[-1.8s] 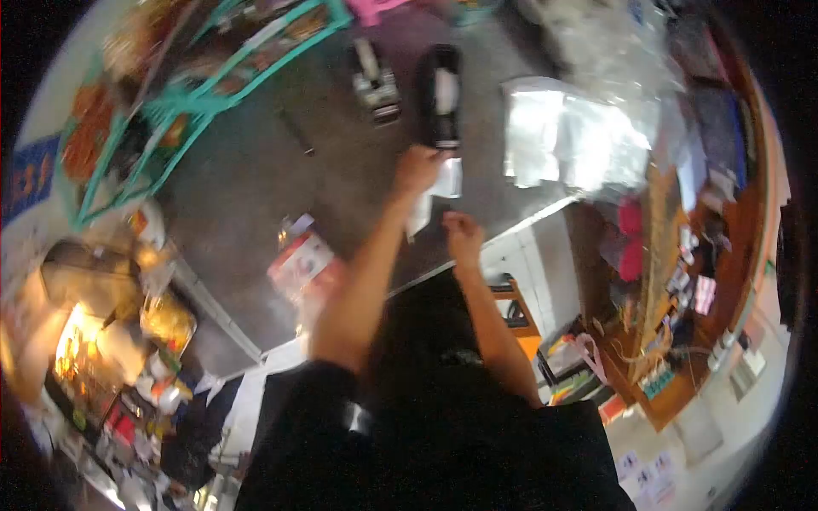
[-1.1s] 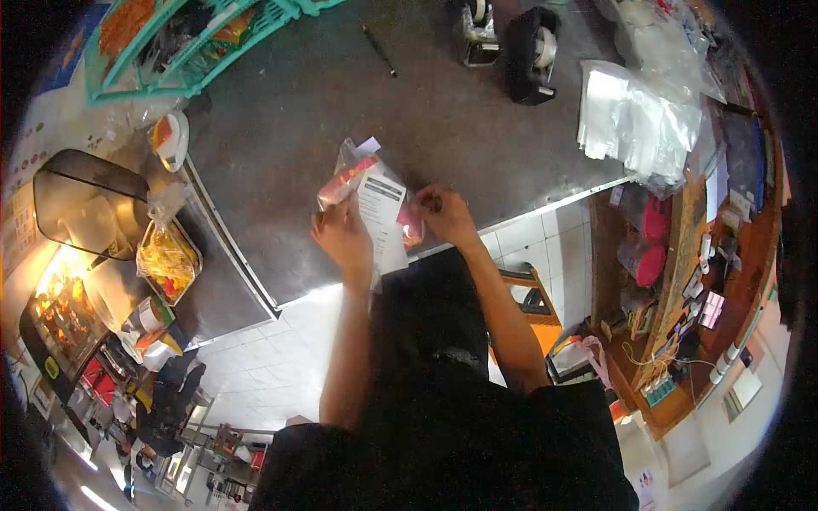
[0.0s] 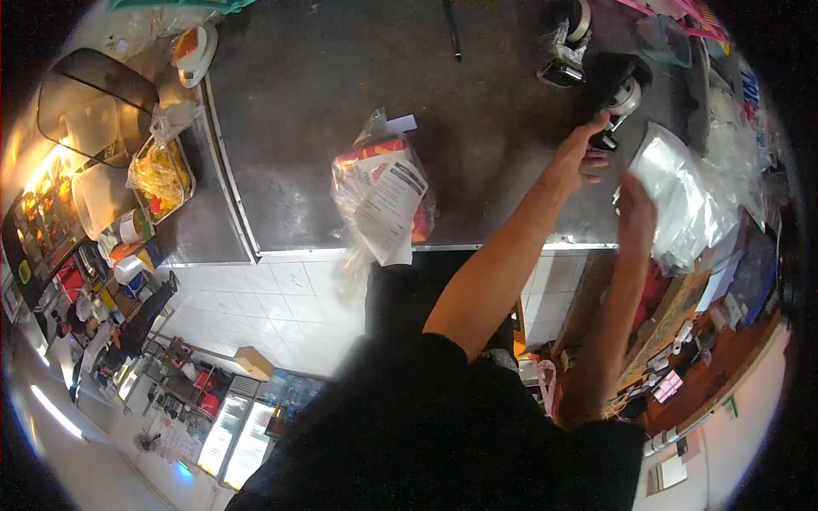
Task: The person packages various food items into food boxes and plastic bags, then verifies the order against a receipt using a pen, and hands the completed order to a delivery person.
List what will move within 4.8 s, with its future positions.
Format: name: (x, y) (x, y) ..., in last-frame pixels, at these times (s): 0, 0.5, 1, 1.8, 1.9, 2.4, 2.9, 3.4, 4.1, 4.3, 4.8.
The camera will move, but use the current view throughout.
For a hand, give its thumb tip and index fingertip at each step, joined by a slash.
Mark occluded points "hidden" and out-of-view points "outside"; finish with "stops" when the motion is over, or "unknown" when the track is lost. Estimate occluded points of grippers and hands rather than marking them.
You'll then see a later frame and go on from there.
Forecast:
clear plastic bag with red food box: (381, 189) (381, 189) (381, 189) (386, 185) (381, 190) (622, 314) (723, 429) hidden hidden hidden hidden
short white receipt: (390, 211) (390, 211) (390, 211) (402, 195) (401, 193) (650, 342) (729, 425) hidden hidden hidden hidden
strip of clear tape: (619, 160) (578, 193) (442, 195) hidden hidden hidden hidden hidden hidden hidden hidden
left hand: (601, 119)/(605, 145) (586, 141)/(581, 145) (405, 154)/(399, 141) (353, 172)/(355, 156) (354, 181)/(356, 163) (572, 300)/(580, 284) (679, 280)/(682, 273) (763, 226)/(765, 224) (779, 222)/(780, 219) stops
right hand: (623, 180)/(617, 175) (558, 216)/(556, 212) (472, 236)/(470, 226) (372, 243)/(369, 219) (372, 233)/(372, 213) (612, 369)/(637, 356) (710, 439)/(716, 435) unknown

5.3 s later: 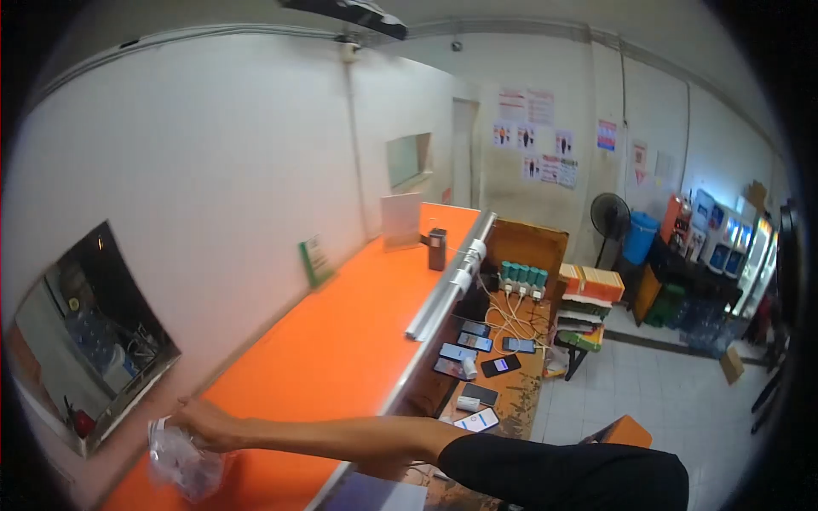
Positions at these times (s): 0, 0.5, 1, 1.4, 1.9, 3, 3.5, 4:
clear plastic bag with red food box: (188, 462) (511, 264) (514, 214) (475, 199) (437, 194) (439, 194) (424, 181) (411, 170)
short white receipt: (289, 374) (426, 269) (495, 214) (458, 195) hidden hidden hidden hidden
left hand: (219, 492)/(213, 491) (437, 383)/(424, 384) (419, 299)/(411, 307) (414, 303)/(411, 308) (411, 316)/(409, 318) (407, 315)/(408, 321) unknown
right hand: (183, 436)/(177, 428) (504, 239)/(495, 236) (522, 217)/(517, 217) (464, 185)/(460, 186) (431, 179)/(428, 179) (434, 175)/(436, 175) unknown

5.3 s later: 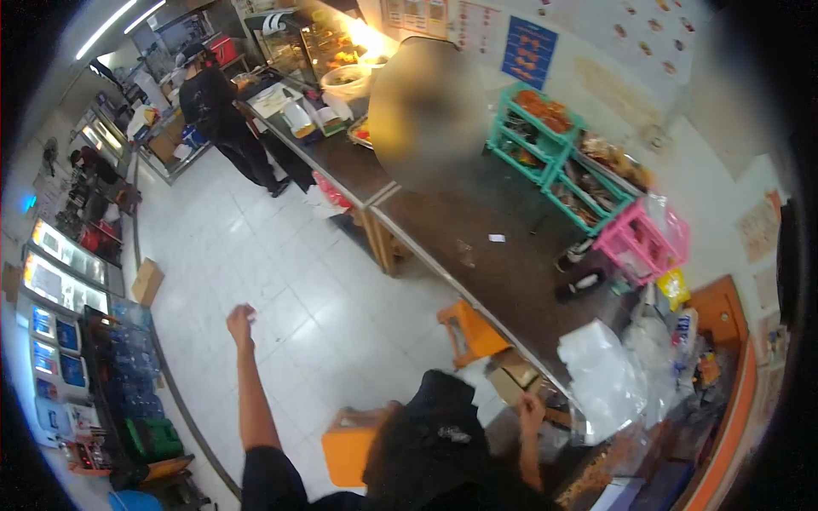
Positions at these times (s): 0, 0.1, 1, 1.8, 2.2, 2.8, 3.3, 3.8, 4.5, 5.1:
long white receipt with QR code: hidden hidden (327, 112) (316, 88) (306, 64) (327, 64) (304, 56) (287, 64) (255, 77) (285, 100)
left hand: (243, 308)/(251, 308) (239, 309)/(247, 309) (216, 234)/(218, 234) (280, 96)/(279, 92) (303, 74)/(309, 75) (308, 81)/(314, 87) (296, 56)/(310, 64) (283, 57)/(294, 62) (249, 67)/(262, 72) (280, 105)/(282, 101)
right hand: (524, 398)/(523, 399) (502, 357)/(501, 356) (332, 113)/(337, 121) (318, 90)/(323, 88) (320, 51)/(323, 53) (350, 42)/(351, 47) (322, 38)/(323, 43) (312, 37)/(315, 41) (279, 114)/(282, 114) (309, 123)/(314, 124)

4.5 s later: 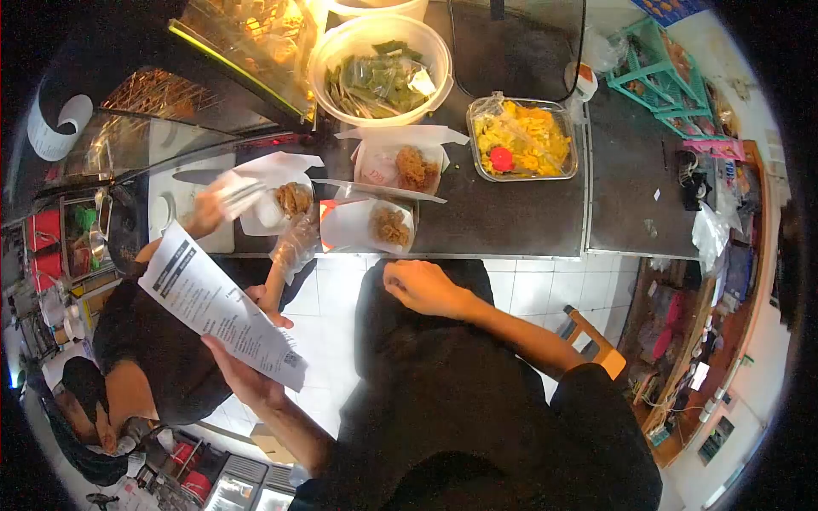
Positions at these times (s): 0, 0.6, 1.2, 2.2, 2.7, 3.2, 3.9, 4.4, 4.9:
long white receipt with QR code: (220, 307) (314, 232) (321, 262) (391, 283) (389, 285) (451, 264) (620, 226) (631, 222) (644, 227)
small open carton of chicken bites: (368, 226) (400, 232) (484, 224) (481, 214) stops
left hand: (195, 339)/(226, 286) (342, 262)/(325, 247) (274, 266)/(328, 235) (326, 278)/(417, 245) (329, 278)/(423, 258) (397, 262)/(475, 240) (630, 206)/(625, 213) (648, 222)/(641, 220) (657, 221)/(651, 218)
right hand: (391, 286)/(392, 277) (446, 233)/(445, 220) (507, 248)/(507, 245) (499, 246)/(509, 241) (496, 240)/(502, 231) (506, 231)/(512, 224) (715, 179)/(715, 176) (732, 125)/(734, 121) (735, 125)/(735, 123)

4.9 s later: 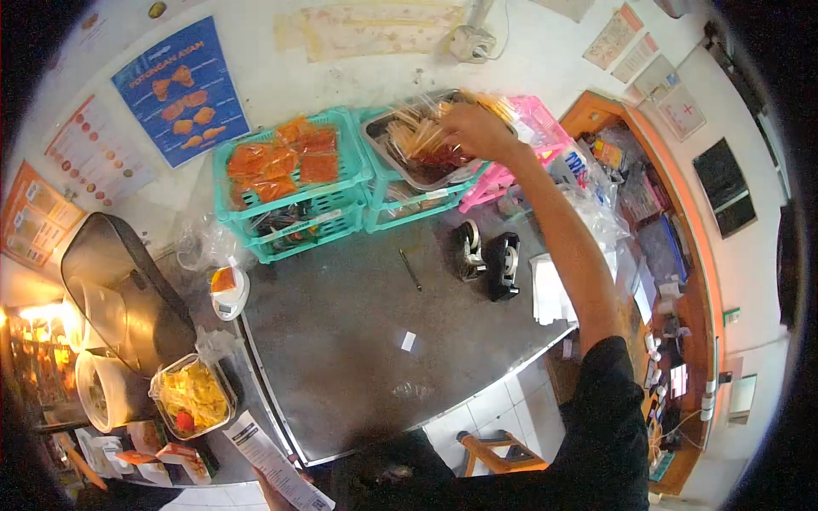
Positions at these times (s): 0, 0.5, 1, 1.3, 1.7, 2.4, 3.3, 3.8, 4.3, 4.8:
long white receipt with QR code: (275, 466) (255, 484) outside outside outside outside outside outside outside outside
dark sauce packet with orange top: (441, 132) (430, 74) (107, 369) (126, 478) (108, 450) (136, 438) stops
left hand: (254, 471)/(278, 455) (231, 491)/(248, 476) outside outside outside outside outside outside outside unknown
right hand: (451, 139)/(449, 132) (445, 53)/(453, 56) (96, 373)/(92, 361) (119, 479)/(115, 475) (104, 459)/(103, 454) (147, 441)/(146, 438) (242, 498)/(243, 492) (244, 495)/(240, 487) (239, 487)/(235, 479) (236, 490)/(233, 482)

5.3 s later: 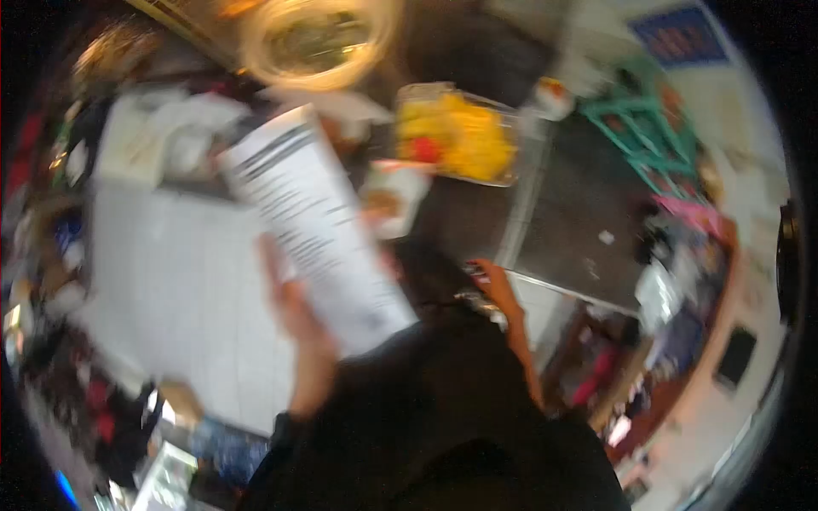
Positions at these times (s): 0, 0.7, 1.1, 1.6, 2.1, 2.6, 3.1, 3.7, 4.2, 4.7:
long white receipt with QR code: (320, 230) (542, 219) (590, 235) (531, 253) (261, 331) (252, 317) (275, 283) (288, 271) (278, 277) (267, 293)
small clear packet of brown sauce: hidden hidden hidden (669, 214) (362, 246) hidden hidden hidden hidden hidden
left hand: (259, 247)/(316, 201) (542, 217)/(542, 214) (586, 234)/(594, 232) (510, 243)/(534, 240) (231, 340)/(257, 304) (220, 323)/(266, 288) (227, 283)/(309, 258) (235, 270)/(327, 245) (227, 277)/(315, 252) (220, 296)/(278, 253)
right hand: (473, 277)/(469, 262) (678, 183)/(682, 179) (661, 160)/(663, 156) (679, 217)/(679, 210) (368, 231)/(367, 228) (333, 237)/(328, 228) (451, 268)/(452, 259) (407, 220)/(414, 218) (412, 219)/(416, 219) (414, 216)/(418, 217)

